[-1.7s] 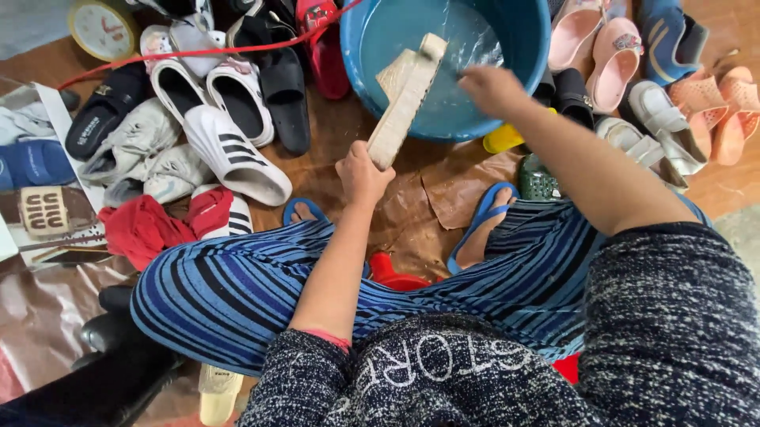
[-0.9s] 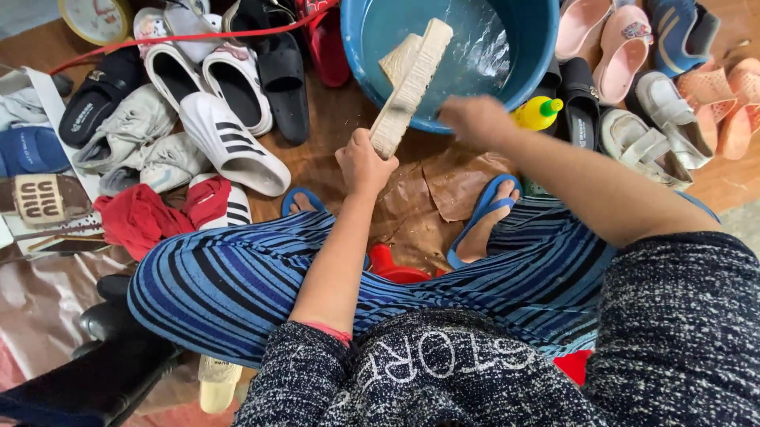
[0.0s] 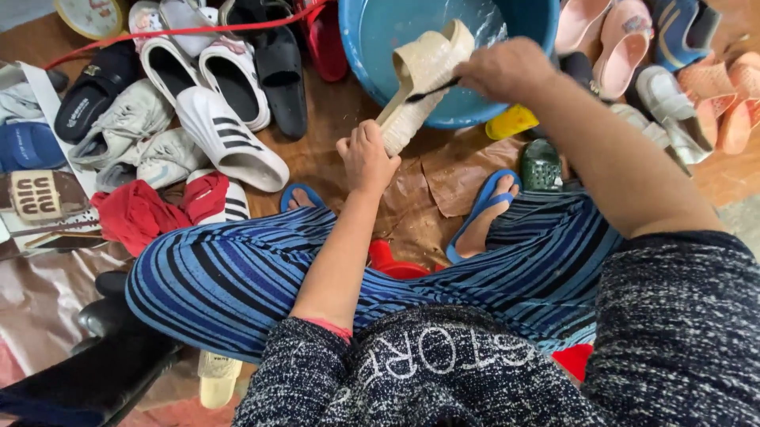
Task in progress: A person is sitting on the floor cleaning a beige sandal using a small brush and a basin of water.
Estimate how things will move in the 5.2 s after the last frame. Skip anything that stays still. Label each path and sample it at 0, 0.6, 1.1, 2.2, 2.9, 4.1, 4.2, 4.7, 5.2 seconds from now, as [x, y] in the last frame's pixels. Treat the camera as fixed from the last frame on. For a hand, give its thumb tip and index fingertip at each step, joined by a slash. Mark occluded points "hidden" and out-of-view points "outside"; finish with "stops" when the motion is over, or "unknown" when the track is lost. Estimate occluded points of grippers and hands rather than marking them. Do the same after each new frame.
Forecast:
small black brush: [442, 88] [472, 61] [451, 78] [469, 53] [474, 55] [473, 43] [449, 74] [422, 116] [421, 117]
left hand: [391, 153]/[377, 129] [392, 153]/[379, 125] [392, 151]/[380, 124] [398, 156]/[385, 126] [394, 145]/[394, 143] [395, 152]/[381, 128] [395, 150]/[379, 127] [393, 146]/[374, 126] [392, 145]/[371, 124]
right hand: [467, 77]/[464, 68] [504, 46]/[500, 40] [495, 68]/[479, 60] [493, 60]/[490, 56] [491, 59]/[498, 58] [489, 56]/[496, 52] [467, 84]/[467, 73] [446, 115]/[443, 106] [445, 120]/[441, 110]

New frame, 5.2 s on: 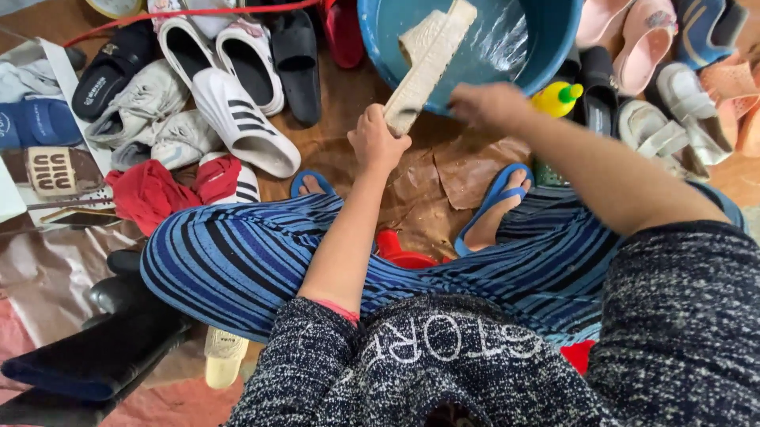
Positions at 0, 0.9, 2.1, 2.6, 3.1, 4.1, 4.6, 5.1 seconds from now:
beige slide sandal: [430, 64] [426, 71] [427, 72] [418, 80] [419, 78] [421, 81] stops
small black brush: [435, 109] [457, 82] [497, 25] [479, 39] [483, 34] [467, 53] [477, 43] [478, 49]
right hand: [459, 113]/[456, 102] [471, 85]/[470, 80] [507, 42]/[508, 39] [493, 50]/[492, 51] [499, 46]/[500, 42] [487, 67]/[485, 60] [497, 57]/[496, 51] [498, 58]/[497, 55]

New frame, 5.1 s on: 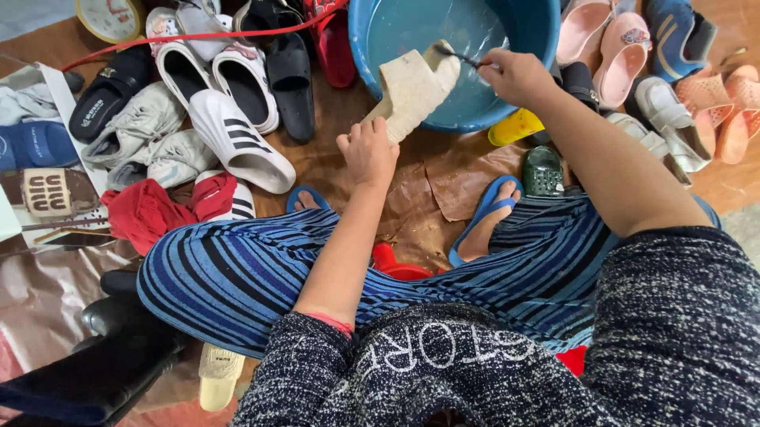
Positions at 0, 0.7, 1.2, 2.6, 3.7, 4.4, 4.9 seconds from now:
beige slide sandal: [411, 95] [388, 101] [389, 103] [390, 100] [391, 97] [393, 91] [397, 90]
small black brush: [465, 61] [457, 80] [461, 65] [440, 82] [429, 75] [441, 76] [446, 62]
left hand: [389, 142]/[381, 129] [387, 88]/[399, 86] [414, 116]/[399, 88] [360, 62]/[418, 72] [367, 62]/[415, 58] [385, 67]/[398, 64] [380, 76]/[403, 73]
right hand: [485, 69]/[484, 66] [477, 93]/[477, 88] [483, 70]/[488, 65] [465, 106]/[452, 75] [445, 111]/[436, 81] [454, 108]/[452, 88] [465, 88]/[459, 68]

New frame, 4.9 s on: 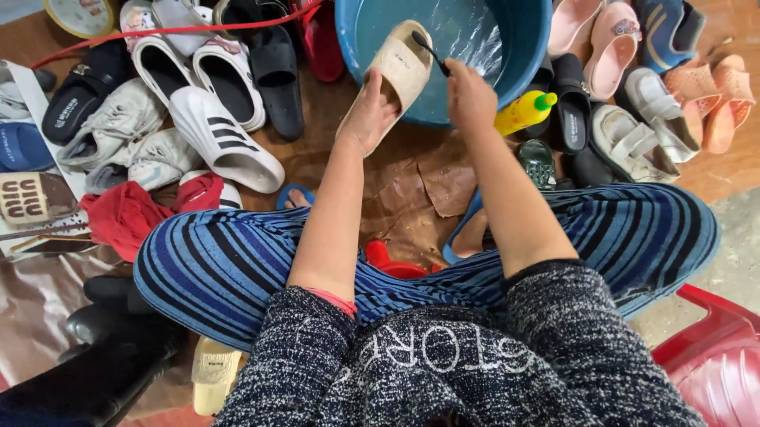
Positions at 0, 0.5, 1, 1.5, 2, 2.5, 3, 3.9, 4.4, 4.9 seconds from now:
beige slide sandal: [387, 85] [383, 82] [382, 84] [383, 82] [362, 81] [362, 83] [360, 84] [352, 80] stops
small black brush: [436, 57] [443, 42] [440, 66] [435, 67] [405, 78] [426, 67] [448, 61] [440, 48] [432, 63] [412, 68]
left hand: [371, 71]/[392, 69] [375, 74]/[384, 69] [376, 71]/[384, 69] [398, 95]/[390, 69] [393, 87]/[391, 81] [396, 103]/[395, 100] [392, 103]/[394, 97] [369, 99]/[372, 91] [359, 90]/[361, 84] [353, 84]/[345, 78]
right hand: [455, 83]/[449, 62] [470, 57]/[456, 41] [459, 69]/[447, 60] [455, 79]/[443, 65] [429, 102]/[419, 81] [449, 86]/[439, 71] [469, 80]/[463, 64] [462, 68]/[452, 52] [449, 89]/[441, 74] [424, 97]/[420, 82]

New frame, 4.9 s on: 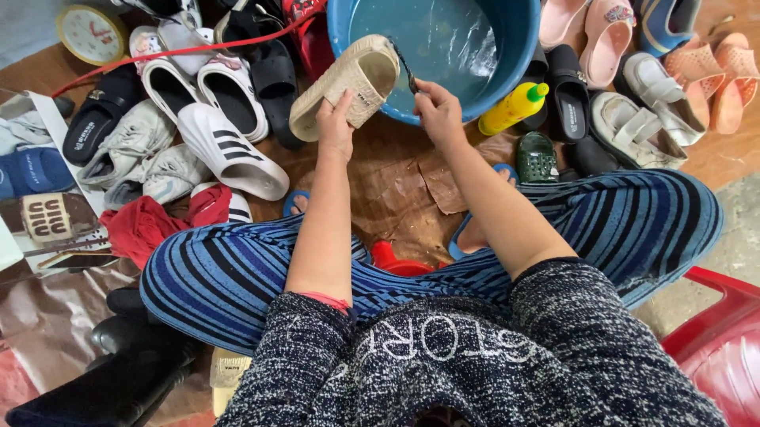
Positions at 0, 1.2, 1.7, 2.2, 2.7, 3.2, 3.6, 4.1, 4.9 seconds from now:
small black brush: [406, 69] [405, 80] [403, 93] [409, 90] [415, 60] [409, 90] [413, 68] [423, 60] [406, 71]
left hand: [350, 89]/[342, 83] [353, 93]/[344, 91] [353, 89]/[344, 90] [357, 93]/[348, 90] [358, 98]/[360, 95] [356, 99]/[350, 92] [363, 100]/[357, 94] [372, 98]/[372, 95] [356, 90]/[349, 87]
right hand: [420, 95]/[415, 82] [408, 111]/[409, 97] [409, 122]/[410, 107] [415, 114]/[415, 101] [433, 85]/[429, 69] [415, 108]/[412, 101] [425, 95]/[424, 78] [443, 80]/[437, 61] [415, 100]/[413, 84]

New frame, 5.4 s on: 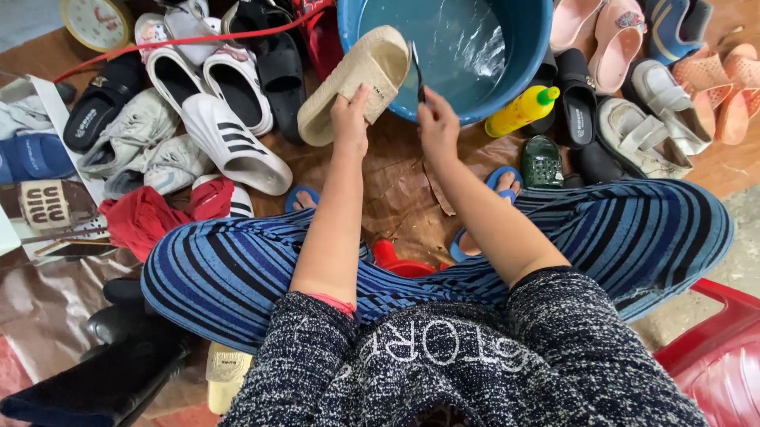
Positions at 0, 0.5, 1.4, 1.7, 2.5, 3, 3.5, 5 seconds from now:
beige slide sandal: [354, 85] [355, 86] [357, 82] [358, 84] [359, 80] [360, 80] [363, 82] [397, 78]
small black brush: [418, 74] [424, 66] [433, 58] [428, 74] [430, 70] [421, 104] [436, 104] [431, 79]
left hand: [366, 83]/[359, 82] [372, 88]/[375, 89] [369, 82]/[372, 82] [369, 82]/[372, 81] [377, 80]/[375, 78] [381, 82]/[378, 80] [388, 86]/[380, 80] [398, 102]/[394, 96]
right hand: [425, 107]/[425, 91] [441, 93]/[439, 72] [463, 71]/[449, 55] [458, 86]/[446, 73] [456, 82]/[452, 71] [440, 105]/[432, 101] [453, 112]/[446, 103] [460, 92]/[446, 77]

